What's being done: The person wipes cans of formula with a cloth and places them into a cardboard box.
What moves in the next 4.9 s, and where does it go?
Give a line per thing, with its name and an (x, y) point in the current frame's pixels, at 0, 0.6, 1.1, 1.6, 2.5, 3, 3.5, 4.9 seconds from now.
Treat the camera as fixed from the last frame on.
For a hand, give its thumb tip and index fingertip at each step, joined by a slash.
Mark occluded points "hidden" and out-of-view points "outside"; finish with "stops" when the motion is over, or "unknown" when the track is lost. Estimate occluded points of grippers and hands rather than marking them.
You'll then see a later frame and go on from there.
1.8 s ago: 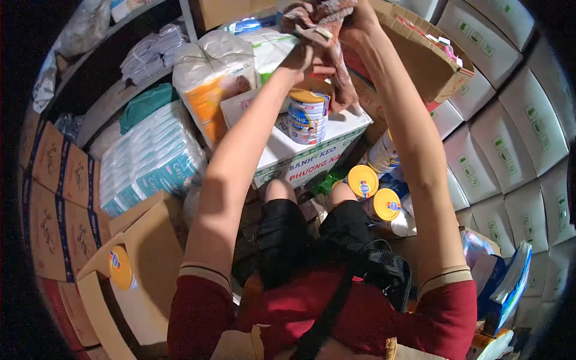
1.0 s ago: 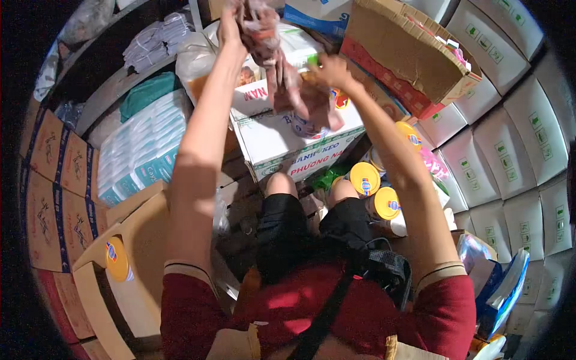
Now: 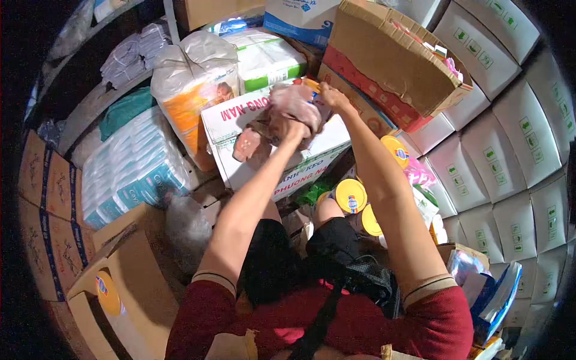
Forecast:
pink patterned cloth: (284, 115) (285, 131) (275, 108) (263, 135) (339, 104) (330, 121) (343, 118) (324, 110)
formula can with yellow lid: (308, 103) (313, 104) (296, 129) (292, 120) (308, 128) (296, 130) (283, 132) hidden
left hand: (308, 110)/(292, 97) (289, 131)/(277, 115) (259, 86)/(268, 87) (261, 111)/(264, 113) (332, 41)/(332, 34) (312, 115)/(294, 82) (310, 122)/(277, 84) unknown
right hand: (319, 87)/(321, 87) (317, 94)/(318, 94) (291, 103)/(296, 94) (295, 98)/(298, 92) (367, 54)/(371, 43) (314, 95)/(318, 87) (316, 131)/(313, 122) (303, 157)/(303, 140)

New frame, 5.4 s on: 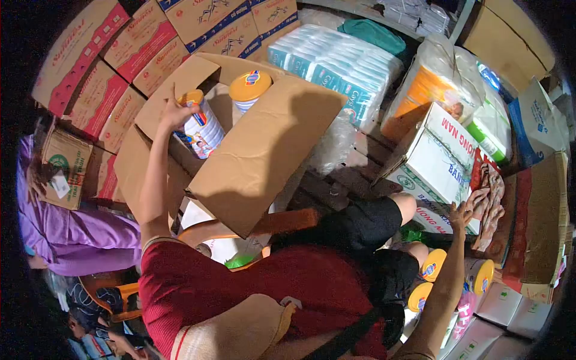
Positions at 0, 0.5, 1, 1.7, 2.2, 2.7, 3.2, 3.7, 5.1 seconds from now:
formula can with yellow lid: (198, 126) (214, 120) (223, 117) stops
formula can with yellow lid: (477, 275) (477, 275) (477, 275) (477, 275) (477, 275) (476, 277) (474, 275) (478, 279) (479, 183)
left hand: (198, 108)/(176, 84) (222, 121)/(196, 89) (230, 127)/(209, 93) (219, 102)/(209, 79) (442, 87)/(464, 64) (435, 207)/(460, 187) (435, 199)/(458, 185) (435, 197)/(457, 182) (497, 174)/(495, 152)
right hand: (453, 211)/(455, 201) (452, 208)/(461, 202) (450, 209)/(460, 203) (451, 206)/(463, 202) (456, 206)/(474, 204) (487, 262)/(501, 268) (481, 263)/(499, 274) (490, 273)/(504, 279) (501, 185)/(505, 187)

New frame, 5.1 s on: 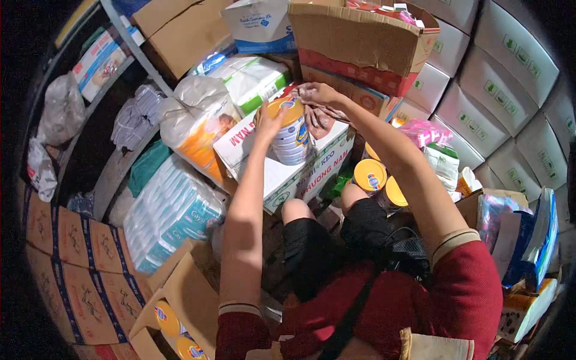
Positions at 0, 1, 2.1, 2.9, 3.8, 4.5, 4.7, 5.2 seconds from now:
pink patterned cloth: (319, 114) (314, 95) (308, 112) (297, 117) (311, 136) (320, 140) (316, 114) (284, 115)
formula can with yellow lid: (289, 131) (288, 130) (286, 129) (282, 138) (277, 123) (286, 129) (286, 129) (293, 143)
left hand: (285, 108)/(264, 101) (257, 106)/(251, 106) (268, 110)/(261, 104) (267, 103)/(269, 105) (256, 112)/(249, 111) (268, 114)/(262, 112) (269, 113)/(263, 111) (260, 113)/(264, 114)
right hand: (298, 100)/(304, 92) (280, 74)/(287, 61) (303, 114)/(309, 99) (279, 137)/(274, 127) (300, 114)/(308, 108) (308, 115)/(309, 111) (312, 85)/(312, 80) (268, 109)/(272, 95)

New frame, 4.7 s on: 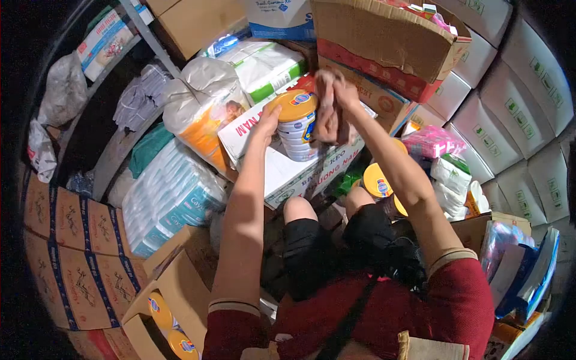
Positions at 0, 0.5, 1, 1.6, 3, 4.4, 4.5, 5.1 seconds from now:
pink patterned cloth: (329, 110) (294, 110) (334, 93) (236, 110) (254, 153) (299, 132) (297, 123) (335, 77)
formula can with yellow lid: (297, 125) (303, 140) (297, 129) (295, 130) (279, 127) (293, 141) (290, 148) (290, 148)
left hand: (281, 106)/(274, 103) (271, 105)/(275, 105) (278, 87)/(256, 81) (221, 92)/(221, 91) (273, 122)/(280, 125) (279, 106)/(278, 112) (275, 92)/(274, 95) (272, 90)/(262, 94)
right hand: (331, 81)/(331, 75) (279, 102)/(286, 87) (322, 51)/(334, 44) (291, 102)/(295, 92) (291, 104)/(298, 94) (292, 96)/(293, 91) (298, 79)/(294, 79) (329, 47)/(336, 37)

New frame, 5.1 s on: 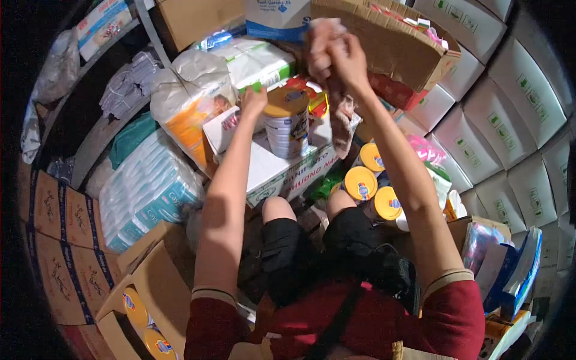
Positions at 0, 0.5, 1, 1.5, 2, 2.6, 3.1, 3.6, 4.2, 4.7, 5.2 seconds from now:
pink patterned cloth: (329, 76) (299, 115) (316, 132) (305, 120) (313, 133) (281, 162) (324, 63) (310, 106) (326, 141) (294, 73) (256, 123)
formula can with yellow lid: (287, 122) (284, 119) (291, 112) (292, 105) (292, 108) (297, 110) (294, 116) (287, 117) (291, 116) (300, 120) (300, 120)
left hand: (264, 85)/(254, 89) (265, 100)/(271, 97) (264, 97)/(268, 97) (264, 94)/(270, 94) (266, 96)/(271, 96) (272, 93)/(275, 100) (271, 95)/(274, 99) (266, 102)/(267, 102) (268, 97)/(269, 101) (253, 69)/(269, 78) (227, 94)/(242, 92)
right hand: (328, 47)/(335, 39) (263, 89)/(271, 85) (308, 95)/(299, 104) (289, 125)/(302, 114) (293, 138)/(296, 134) (295, 156)/(288, 148) (325, 65)/(329, 55) (289, 81)/(289, 85) (319, 110)/(321, 120) (311, 12)/(297, 26) (240, 123)/(245, 108)

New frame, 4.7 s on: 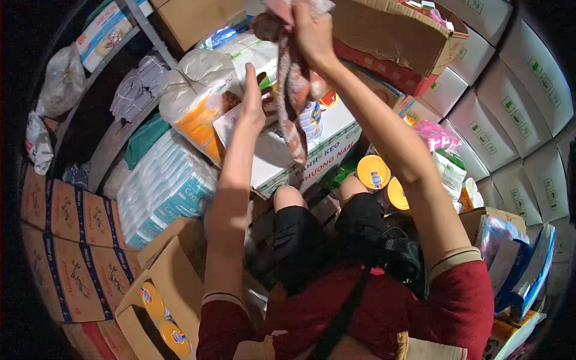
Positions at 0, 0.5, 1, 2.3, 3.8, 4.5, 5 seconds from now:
pink patterned cloth: (290, 67) (259, 119) (270, 114) (278, 129) (264, 74) (275, 139) (278, 132)
formula can with yellow lid: (306, 112) (306, 112) (304, 112) (299, 109) (298, 110) (295, 109) (291, 105)
left hand: (250, 67)/(269, 73) (227, 93)/(243, 90) (271, 105)/(276, 108) (272, 106)/(274, 104) (264, 61)/(269, 65) (265, 112)/(269, 112) (260, 109)/(260, 110)
right hand: (298, 4)/(287, 20) (241, 121)/(247, 105) (290, 87)/(293, 80) (300, 91)/(302, 78) (304, 99)/(305, 83) (294, 91)/(297, 80) (292, 87)/(296, 80)

